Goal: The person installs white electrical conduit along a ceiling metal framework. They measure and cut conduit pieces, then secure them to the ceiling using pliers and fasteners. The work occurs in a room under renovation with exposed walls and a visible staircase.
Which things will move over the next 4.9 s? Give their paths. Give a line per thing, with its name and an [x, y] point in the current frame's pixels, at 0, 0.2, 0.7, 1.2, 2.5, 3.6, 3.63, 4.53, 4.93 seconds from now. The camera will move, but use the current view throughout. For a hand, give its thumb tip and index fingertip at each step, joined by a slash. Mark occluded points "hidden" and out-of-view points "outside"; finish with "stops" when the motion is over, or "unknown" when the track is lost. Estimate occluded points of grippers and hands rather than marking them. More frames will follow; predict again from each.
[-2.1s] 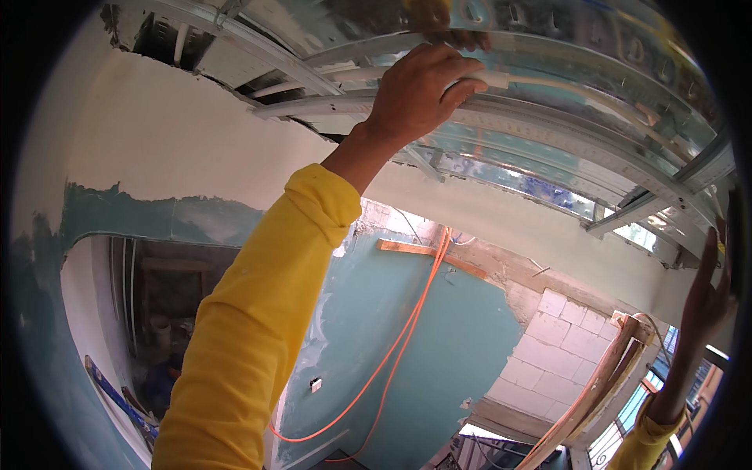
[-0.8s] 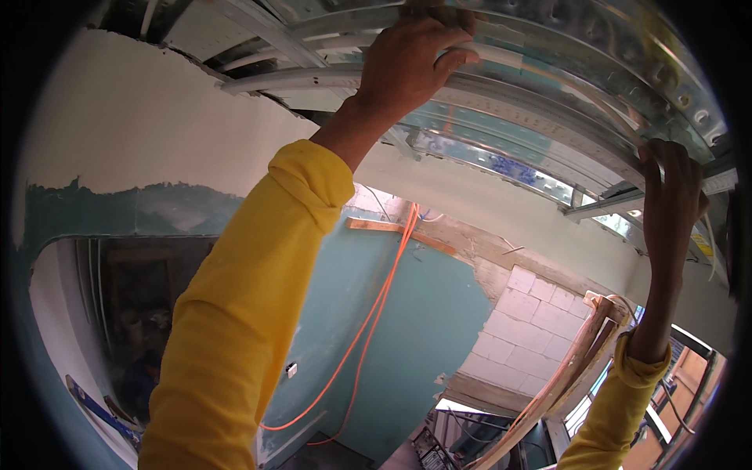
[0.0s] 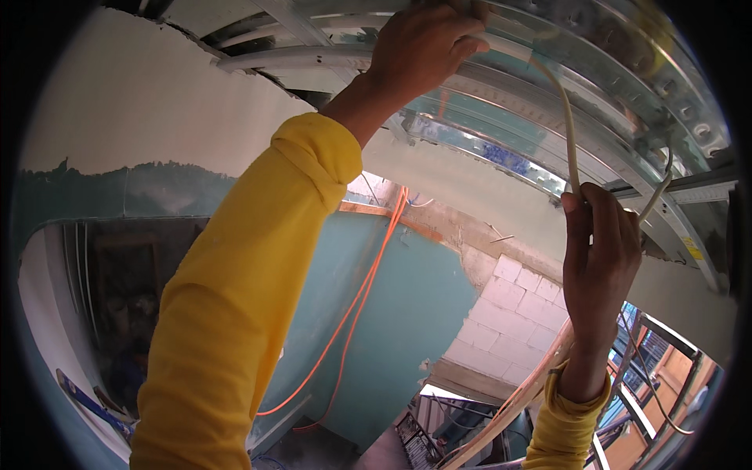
white conduit pipe: [358, 21] [355, 21] [364, 21] [350, 17] [465, 40] [469, 45] [471, 44] [457, 37] [460, 34]
cream electrical cable: [575, 182] [529, 183] [468, 156] [510, 175] [546, 108] [554, 103] [555, 104] [579, 93] [572, 87]
left hand: [485, 42]/[481, 25] [484, 42]/[480, 25] [487, 43]/[482, 28] [482, 48]/[476, 28] [472, 49]/[456, 38] [473, 42]/[456, 33] [473, 42]/[456, 33] [459, 33]/[438, 30] [465, 47]/[450, 25]
right hand: [572, 198]/[585, 196] [525, 203]/[537, 178] [452, 190]/[477, 149] [496, 219]/[513, 174] [547, 133]/[555, 107] [561, 131]/[564, 112] [561, 132]/[564, 113] [599, 119]/[601, 125] [597, 116]/[598, 101]

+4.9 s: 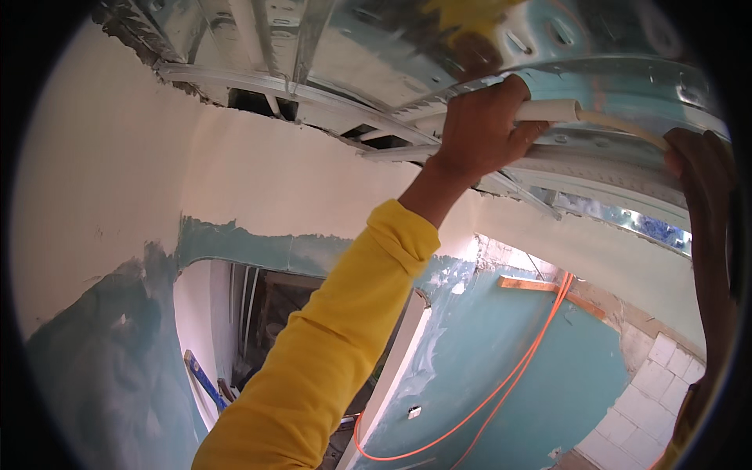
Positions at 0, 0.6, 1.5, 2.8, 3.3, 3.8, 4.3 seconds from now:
white conduit pipe: [536, 110] [561, 106] [554, 115] [564, 127] [457, 135] hidden hidden
cream electrical cable: [640, 133] [600, 114] [593, 119] [621, 167] [630, 236] hidden hidden
left hand: [546, 123]/[524, 104] [581, 133]/[545, 99] [564, 138]/[538, 108] [551, 140]/[546, 113] [563, 146]/[556, 120] [565, 135]/[564, 107] [299, 355]/[297, 349]
right hand: [684, 158]/[676, 136] [626, 127]/[618, 106] [605, 126]/[604, 125] [633, 199]/[630, 156] [618, 281]/[637, 229] [621, 298]/[650, 247] unknown

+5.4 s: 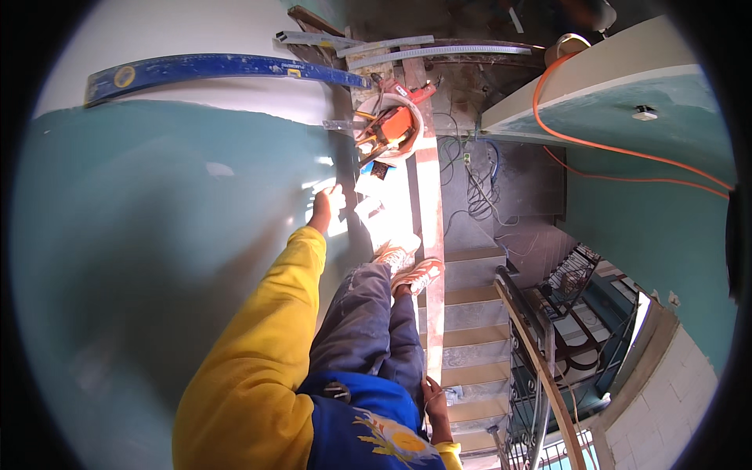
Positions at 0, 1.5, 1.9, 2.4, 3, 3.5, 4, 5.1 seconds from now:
orange-handled tin snips: [362, 139] [348, 131] [349, 175] [528, 420] [549, 443] [582, 468] outside hidden
left hand: [342, 180]/[344, 185] [323, 142]/[321, 160] [308, 208]/[313, 230] [456, 430]/[440, 438] [480, 452]/[472, 440] [470, 449]/[475, 423] [467, 416]/[475, 379] unknown
right hand: [421, 377]/[426, 374] [421, 369]/[421, 367] [426, 332]/[431, 322] outside/[565, 376] [517, 455]/[571, 441] [562, 469]/[585, 465] outside unknown

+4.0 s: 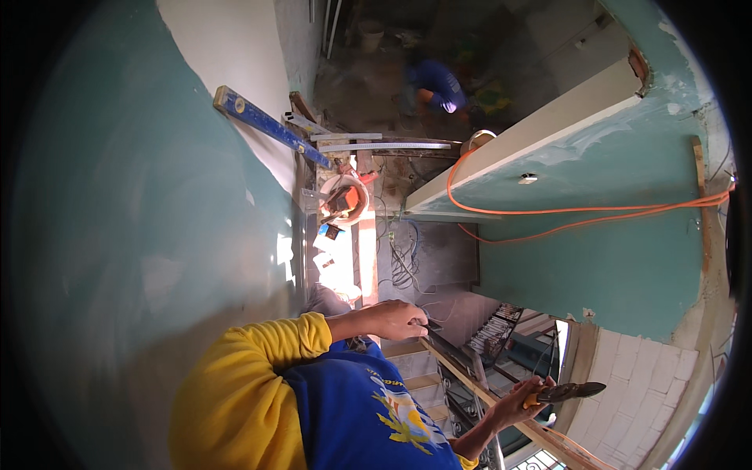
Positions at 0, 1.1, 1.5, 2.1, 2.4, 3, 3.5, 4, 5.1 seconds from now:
orange-handled tin snips: [550, 395] hidden hidden hidden hidden hidden hidden outside hidden

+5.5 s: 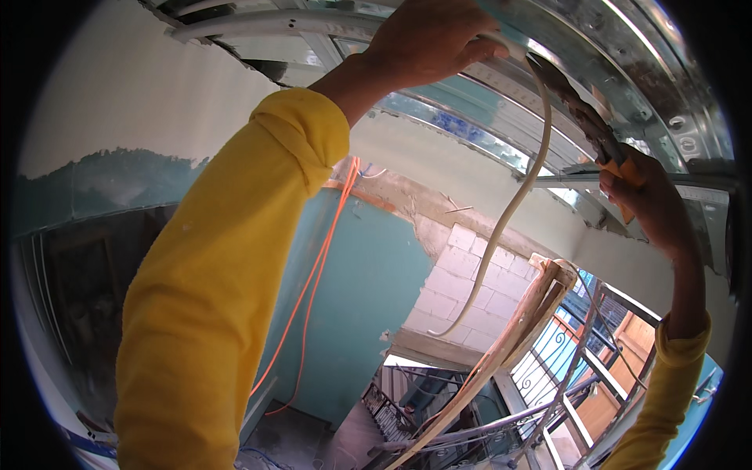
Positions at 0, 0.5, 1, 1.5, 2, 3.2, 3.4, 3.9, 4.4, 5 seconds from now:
white conduit pipe: [498, 41] [499, 39] [501, 41] [503, 41] [503, 41] outside outside outside outside outside
orange-handled tin snips: [597, 133] [601, 127] [601, 118] [600, 110] [602, 109] [592, 108] [585, 103] [580, 102] [590, 107] [613, 159]
left hand: [499, 51]/[486, 30] [498, 50]/[486, 29] [498, 50]/[486, 28] [498, 50]/[485, 29] [497, 49]/[489, 29] [488, 53]/[490, 30] [487, 52]/[489, 30] [488, 54]/[488, 32] [490, 56]/[485, 31] [523, 56]/[486, 42]
right hand: [602, 176]/[608, 176] [604, 166]/[614, 172] [609, 159]/[616, 139] [613, 152]/[618, 122] [611, 147]/[622, 121] [601, 152]/[628, 113] [595, 147]/[624, 106] [590, 143]/[619, 105] [602, 149]/[627, 109] [593, 182]/[621, 171]

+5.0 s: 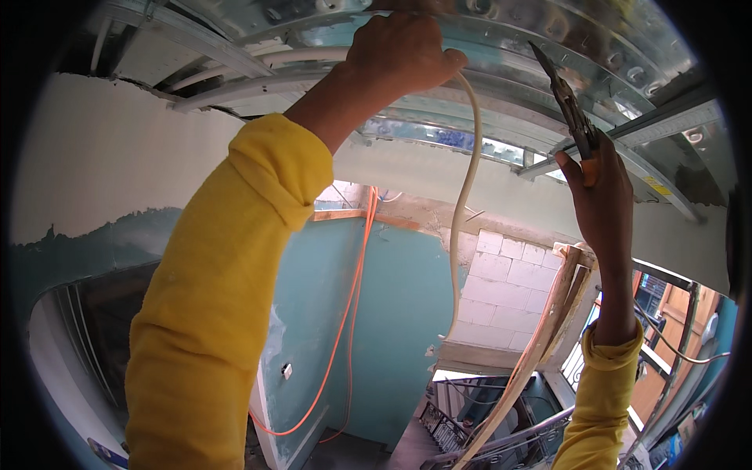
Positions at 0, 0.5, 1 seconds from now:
orange-handled tin snips: [576, 126] [558, 144] [525, 126]
left hand: [454, 60]/[421, 58] [450, 57]/[420, 58] [421, 75]/[405, 51]
right hand: [559, 155]/[591, 135] [537, 183]/[552, 172] [528, 172]/[562, 125]

